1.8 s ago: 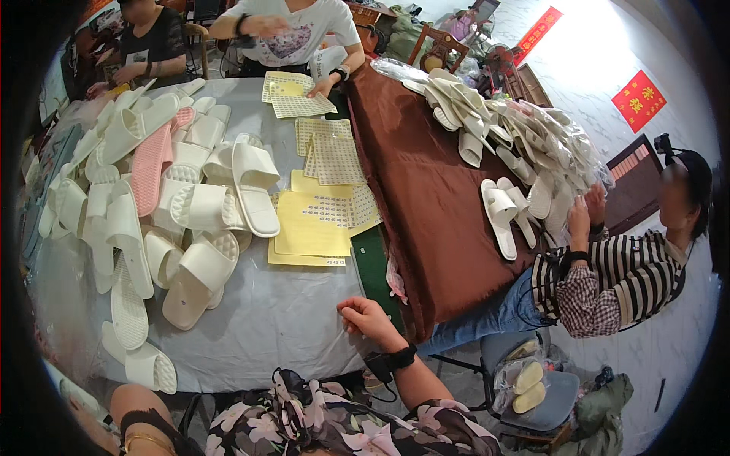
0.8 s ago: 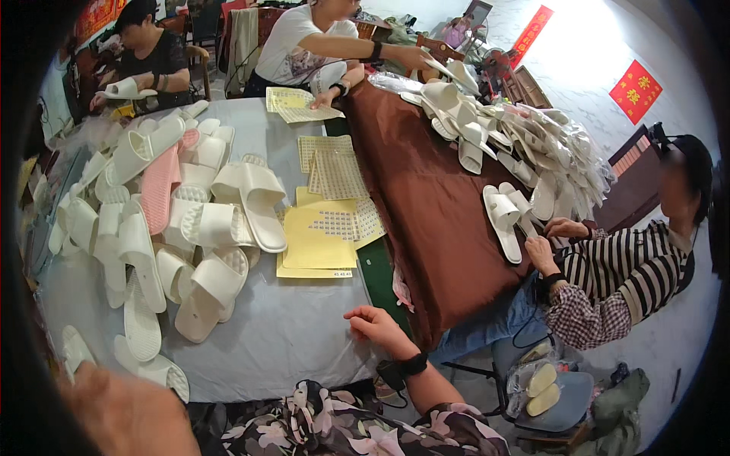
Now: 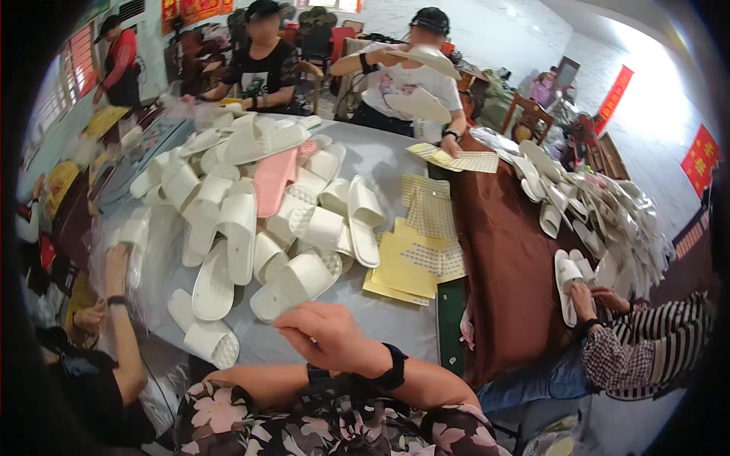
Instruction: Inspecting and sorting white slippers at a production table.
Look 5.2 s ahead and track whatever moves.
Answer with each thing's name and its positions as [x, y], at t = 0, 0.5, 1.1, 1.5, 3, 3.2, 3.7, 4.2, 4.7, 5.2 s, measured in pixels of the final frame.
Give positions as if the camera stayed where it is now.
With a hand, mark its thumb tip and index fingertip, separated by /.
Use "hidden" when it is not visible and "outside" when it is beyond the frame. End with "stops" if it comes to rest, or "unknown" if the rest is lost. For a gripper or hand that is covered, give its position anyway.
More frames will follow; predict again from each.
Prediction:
white slipper with quilted insole: [364, 220] [364, 220] [364, 220] [364, 221] [418, 240] [413, 280] [361, 326] [353, 334] [345, 340] [345, 333]
white slipper with quilted insole: [336, 196] [336, 196] [336, 196] [336, 196] hidden hidden [424, 341] [414, 350] [402, 346] [396, 339]
left hand: [404, 371]/[412, 373] [387, 374]/[395, 377] [330, 257]/[334, 251] [365, 218]/[362, 212] [398, 265]/[405, 221] [389, 303]/[397, 265] [343, 340]/[347, 318] [335, 351]/[338, 331] [329, 360]/[324, 348] [352, 367]/[355, 358]
right hand: [284, 331]/[277, 325] [279, 360]/[271, 353] [394, 291]/[388, 291] [381, 297]/[375, 298] [412, 298]/[403, 282] [402, 321]/[393, 309] [447, 347]/[408, 342] [417, 373]/[411, 361] [402, 374]/[411, 368] [401, 366]/[416, 358]

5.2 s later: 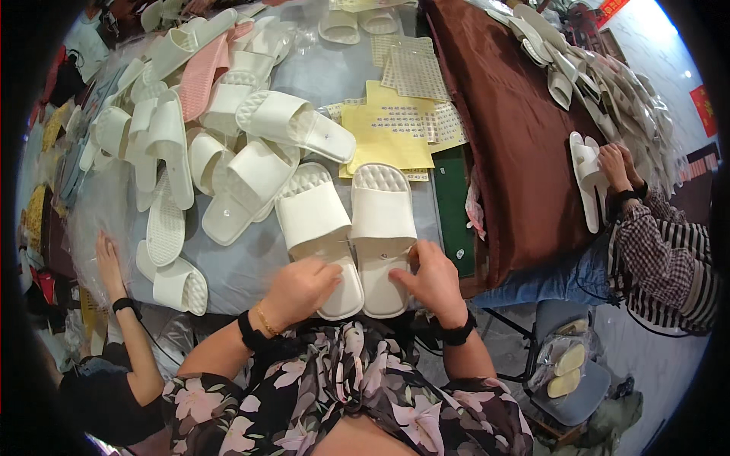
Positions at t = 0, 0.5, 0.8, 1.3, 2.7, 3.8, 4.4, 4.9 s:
left hand: [335, 281]/[336, 269] [365, 275]/[373, 262] [366, 275]/[373, 262] [367, 275]/[375, 262] [369, 274]/[379, 258] [367, 275]/[371, 261] stops
right hand: [396, 269]/[414, 257] [390, 258]/[392, 254] [389, 256]/[395, 256] [396, 258]/[400, 259] [395, 259]/[398, 260] [387, 256]/[400, 255] [396, 262]/[399, 256] [392, 261]/[394, 252]

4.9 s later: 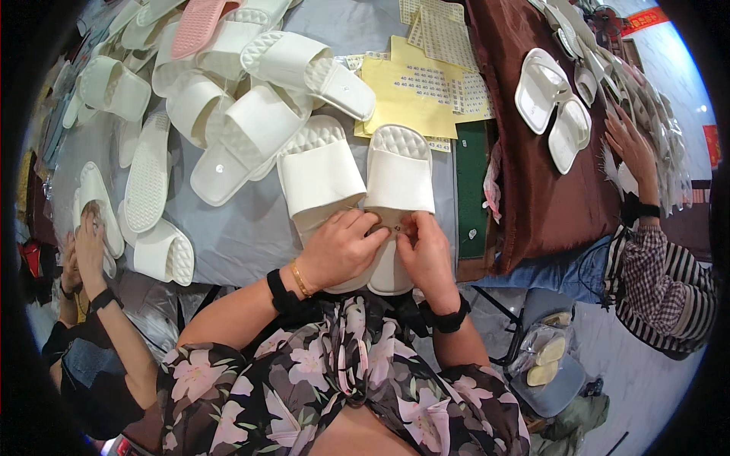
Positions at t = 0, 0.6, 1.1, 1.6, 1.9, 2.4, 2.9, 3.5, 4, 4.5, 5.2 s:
white slipper with quilted insole: [323, 195] [323, 195] [323, 195] [323, 195] [323, 195] [323, 195] [326, 197] [339, 181] [133, 65] [128, 89] [128, 83]
white slipper with quilted insole: [399, 206] [399, 206] [399, 205] [400, 206] [400, 207] [399, 206] [397, 207] [394, 221] [184, 65] [172, 80] [163, 96]
left hand: [375, 246]/[383, 232] [375, 247]/[385, 233] [374, 247]/[385, 232] [375, 247]/[385, 233] [374, 246]/[385, 233] [374, 246]/[385, 233] [379, 247]/[373, 219] [383, 257]/[354, 205] [183, 79]/[158, 71] [155, 105]/[149, 100] [253, 329]/[249, 337]
right hand: [401, 233]/[405, 224] [401, 232]/[404, 224] [415, 236]/[414, 235] [402, 238]/[404, 238] [401, 238]/[407, 230] [397, 240]/[410, 224] [430, 222]/[433, 225] [440, 216]/[438, 222] [431, 241]/[426, 237] [361, 267]/[359, 266] [343, 248]/[343, 248]

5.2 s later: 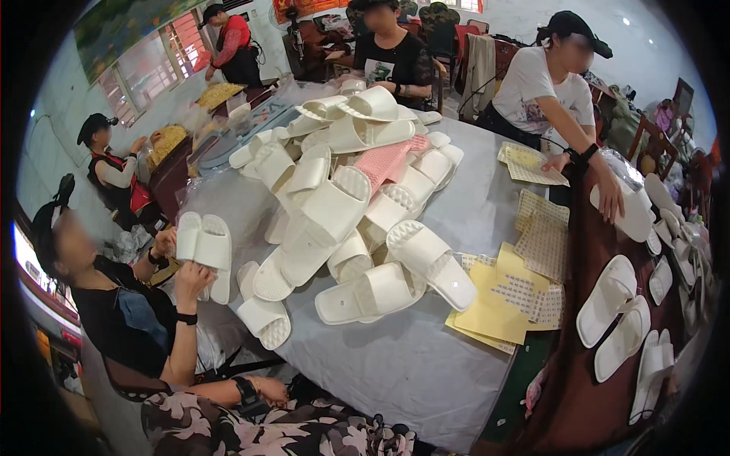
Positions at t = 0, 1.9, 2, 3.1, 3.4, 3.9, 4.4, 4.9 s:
white slipper with ribbed insole: [606, 300] [606, 300] [606, 300] [606, 300] [609, 295] [608, 298] [607, 299] [553, 338]
white slipper with ribbed insole: [622, 339] [622, 339] [622, 339] [624, 337] [632, 322] [631, 320] [632, 322] [589, 348]
white quilted slipper with size sticker: [431, 262] [431, 262] [431, 262] [431, 262] [431, 262] [431, 262] [410, 206] [415, 209]
white quilted slipper with size sticker: [372, 293] [372, 293] [372, 293] [372, 293] [372, 293] [372, 293] [380, 258] [379, 277]
left hand: [285, 405]/[277, 408] [203, 312]/[199, 309] [219, 333]/[215, 329] [338, 420]/[354, 409] [344, 406]/[360, 395] [419, 310]/[440, 296] [425, 255]/[427, 233] [421, 310]/[438, 292]
right hand: [397, 394]/[397, 394] [406, 408]/[407, 407] [406, 409]/[407, 408] [591, 361]/[599, 351] [612, 308]/[623, 300] [613, 307]/[628, 300] [607, 310]/[622, 303] [559, 355]/[575, 342]

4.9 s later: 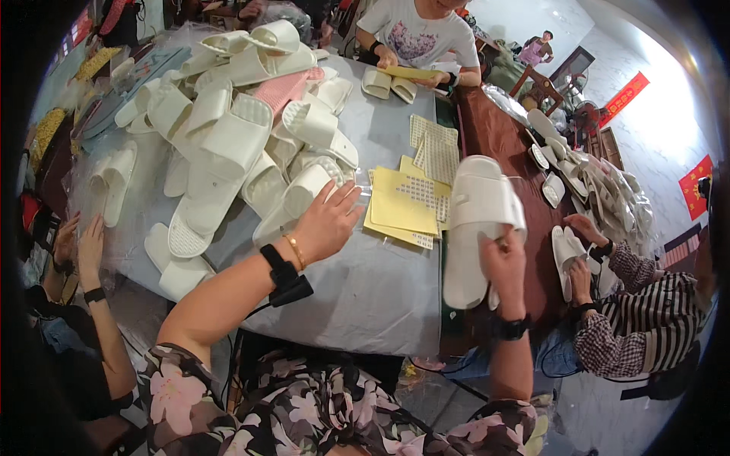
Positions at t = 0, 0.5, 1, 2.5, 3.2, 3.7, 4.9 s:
white slipper with ribbed insole: [476, 228] [334, 290] [338, 290] [337, 282] stops
white slipper with ribbed insole: [510, 234] [394, 278] [394, 289] stops
left hand: [346, 226]/[358, 205] [307, 271]/[302, 242] [331, 289]/[329, 254] [364, 335]/[377, 315] stops
right hand: [485, 242]/[495, 230] [360, 316]/[367, 292] [398, 314]/[400, 299] [454, 318]/[455, 318] [459, 316]/[465, 312] [458, 313]/[464, 311] [440, 221]/[437, 218]

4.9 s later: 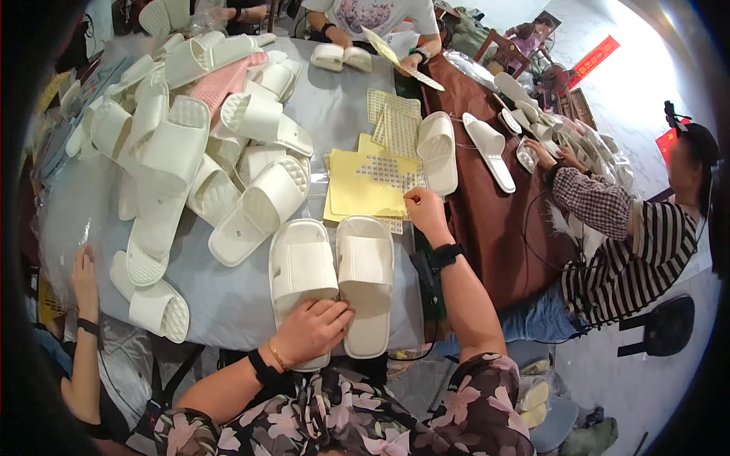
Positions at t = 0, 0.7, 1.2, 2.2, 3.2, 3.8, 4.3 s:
small size sticker: hidden hidden hidden hidden [413, 204] [374, 312] [367, 310]
right hand: [408, 200]/[406, 197] [392, 187]/[392, 185] [392, 189]/[391, 185] [396, 188]/[395, 185] [412, 208]/[413, 211] [380, 314]/[373, 314] [375, 318]/[369, 314]

